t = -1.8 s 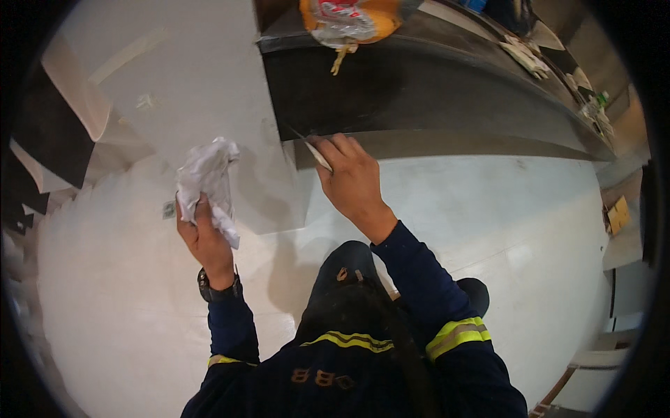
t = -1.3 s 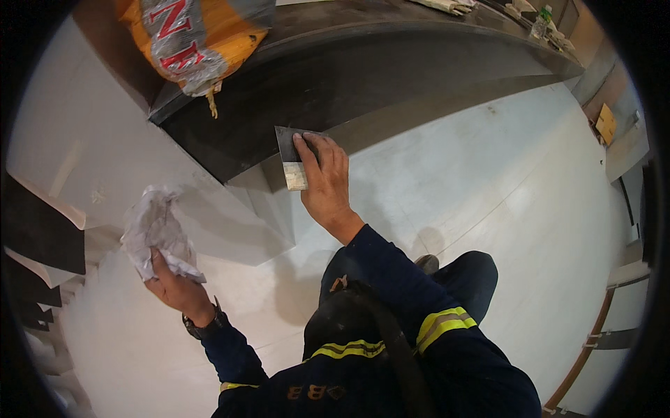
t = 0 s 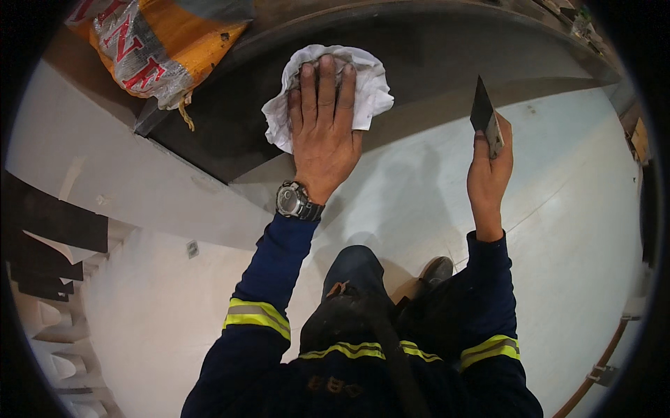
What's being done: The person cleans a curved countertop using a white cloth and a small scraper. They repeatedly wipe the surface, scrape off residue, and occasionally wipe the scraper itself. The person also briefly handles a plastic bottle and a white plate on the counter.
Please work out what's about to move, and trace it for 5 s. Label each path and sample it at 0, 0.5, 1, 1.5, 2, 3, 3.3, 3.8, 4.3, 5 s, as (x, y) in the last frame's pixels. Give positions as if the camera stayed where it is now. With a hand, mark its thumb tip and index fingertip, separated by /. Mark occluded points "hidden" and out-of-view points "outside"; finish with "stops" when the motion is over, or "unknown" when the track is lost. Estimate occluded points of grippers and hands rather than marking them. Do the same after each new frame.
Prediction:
white cloth: (327, 94) (327, 189) (349, 160) (344, 156) (349, 157) (249, 144) (245, 144) (305, 256) (247, 202) (237, 208)
metal scraper with pale handle: (486, 117) (483, 123) (478, 132) (465, 132) (460, 134) (451, 140) (450, 136) (311, 123) (236, 142) (225, 145)
left hand: (345, 127)/(346, 79) (305, 195)/(289, 158) (334, 161)/(321, 101) (332, 156)/(321, 95) (338, 160)/(335, 99) (245, 160)/(228, 139) (233, 163)/(221, 141) (287, 229)/(292, 206) (209, 158)/(228, 154) (191, 150)/(207, 152)
right hand: (484, 137)/(486, 105) (481, 142)/(481, 107) (478, 149)/(476, 113) (468, 154)/(465, 113) (463, 157)/(462, 115) (457, 154)/(442, 119) (452, 152)/(439, 119) (314, 138)/(312, 122) (252, 145)/(249, 147) (236, 141)/(237, 144)

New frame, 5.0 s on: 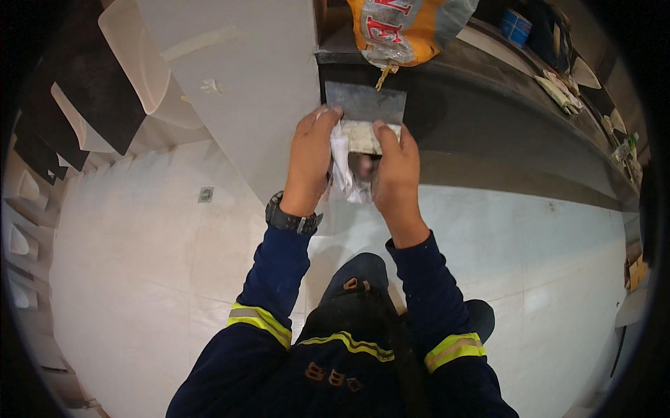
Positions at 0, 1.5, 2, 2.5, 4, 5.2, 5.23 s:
white cloth: (345, 169) (369, 165) (391, 158) (390, 172) (329, 235) (324, 91) (321, 89)
metal scraper with pale handle: (364, 116) (396, 113) (421, 110) (421, 124) (518, 202) (487, 182) (478, 175)
left hand: (334, 102)/(344, 112) (369, 103)/(371, 105) (395, 101)/(398, 104) (401, 107)/(403, 113) (310, 209)/(320, 207) (324, 116)/(328, 74) (320, 112)/(325, 73)
right hand: (377, 119)/(372, 121) (411, 122)/(404, 118) (436, 121)/(430, 114) (437, 131)/(430, 122) (523, 208)/(518, 203) (488, 189)/(485, 181) (476, 183)/(475, 175)

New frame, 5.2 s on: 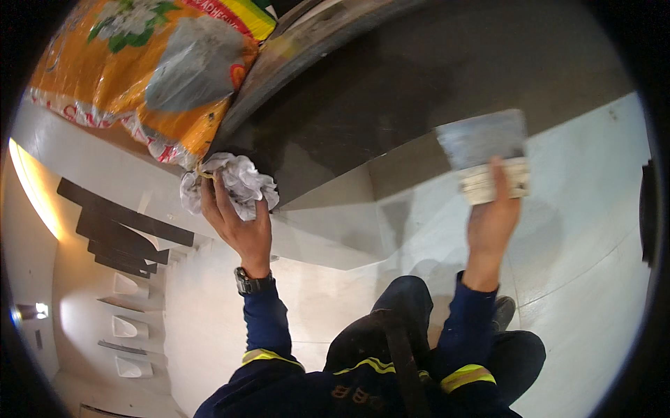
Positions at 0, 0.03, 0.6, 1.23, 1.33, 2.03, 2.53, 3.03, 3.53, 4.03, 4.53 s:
white cloth: (232, 183) (232, 181) (245, 181) (244, 184) (243, 184) (246, 182) (245, 181) (245, 180) (243, 180) (246, 183) (404, 66)
metal scraper with pale handle: (487, 155) (465, 154) (332, 167) (316, 160) (314, 149) (329, 137) (326, 135) (345, 148) (338, 128) (358, 161) (508, 175)
left hand: (254, 196)/(219, 174) (250, 194)/(220, 171) (267, 197)/(244, 177) (266, 200)/(243, 179) (265, 200)/(242, 178) (267, 197)/(244, 175) (264, 197)/(243, 175) (266, 197)/(245, 174) (264, 197)/(242, 174) (271, 198)/(244, 172) (408, 112)/(421, 49)
right hand: (487, 166)/(487, 153) (463, 169)/(466, 154) (353, 185)/(325, 139) (341, 175)/(306, 129) (341, 168)/(307, 122) (349, 160)/(312, 124) (343, 155)/(304, 119) (360, 159)/(324, 124) (367, 151)/(326, 111) (391, 176)/(355, 136) (511, 195)/(504, 143)

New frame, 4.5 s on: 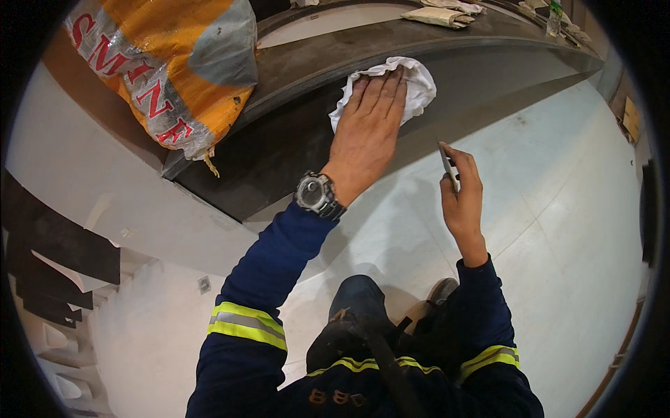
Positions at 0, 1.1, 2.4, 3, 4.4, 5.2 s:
white cloth: (385, 92) (228, 175) (348, 126) (286, 204) (263, 288) (274, 284)
metal scraper with pale handle: (448, 167) (452, 171) (466, 169) (470, 170) (287, 214) (279, 223)
left hand: (381, 125)/(403, 83) (264, 194)/(217, 174) (379, 159)/(366, 118) (308, 215)/(291, 192) (262, 305)/(255, 285) (273, 297)/(268, 277)
right hand: (450, 181)/(445, 146) (460, 188)/(449, 158) (470, 170)/(467, 153) (472, 171)/(468, 155) (298, 216)/(284, 203) (295, 222)/(284, 211)

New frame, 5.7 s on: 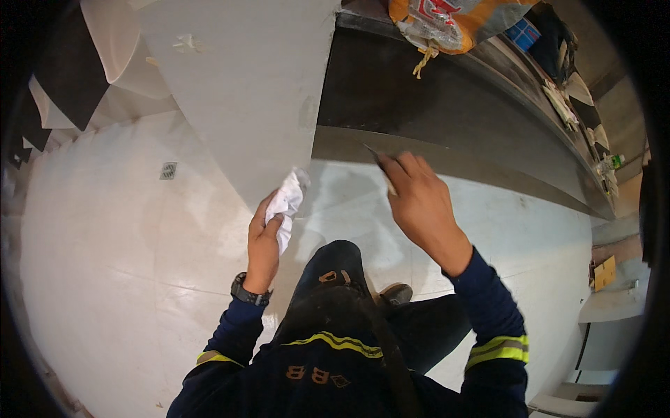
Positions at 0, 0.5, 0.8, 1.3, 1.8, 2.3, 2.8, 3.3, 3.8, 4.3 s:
white cloth: (286, 205) (427, 111) (458, 138) (350, 127) (450, 97) (555, 148) (453, 106) (507, 126) (389, 111) (409, 103)
metal scraper with pale handle: (381, 166) (438, 204) (459, 214) (475, 213) (476, 205) (458, 205) (475, 233) (459, 213) (464, 220) (457, 216)
left hand: (281, 216)/(282, 189) (424, 145)/(453, 125) (446, 165)/(470, 147) (365, 152)/(358, 119) (447, 128)/(466, 99) (535, 165)/(558, 163) (438, 138)/(475, 122) (481, 158)/(519, 146) (367, 144)/(411, 128) (397, 141)/(432, 112)
right hand: (393, 187)/(387, 162) (440, 212)/(440, 198) (461, 220)/(465, 207) (475, 220)/(478, 209) (475, 217)/(478, 204) (460, 218)/(457, 210) (476, 242)/(475, 235) (460, 224)/(457, 217) (466, 231)/(463, 223) (460, 227)/(457, 220)

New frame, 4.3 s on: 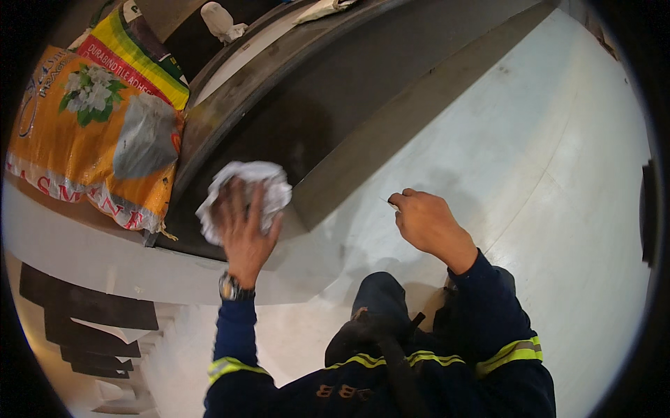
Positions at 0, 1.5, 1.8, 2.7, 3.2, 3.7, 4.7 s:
white cloth: (245, 196) (209, 219) (216, 227) (214, 227) (224, 205) (322, 84) (225, 217)
metal scraper with pale handle: (393, 205) (390, 199) (321, 81) (267, 104) (298, 64) (467, 62) (279, 62)
left hand: (278, 216)/(260, 182) (236, 222)/(216, 202) (241, 235)/(220, 215) (236, 239)/(221, 215) (245, 220)/(235, 190) (344, 109)/(345, 67) (250, 226)/(231, 201)
right hand: (404, 211)/(399, 206) (391, 195)/(391, 187) (313, 76)/(323, 77) (265, 102)/(273, 82) (291, 63)/(305, 54) (474, 50)/(475, 50) (256, 63)/(276, 51)

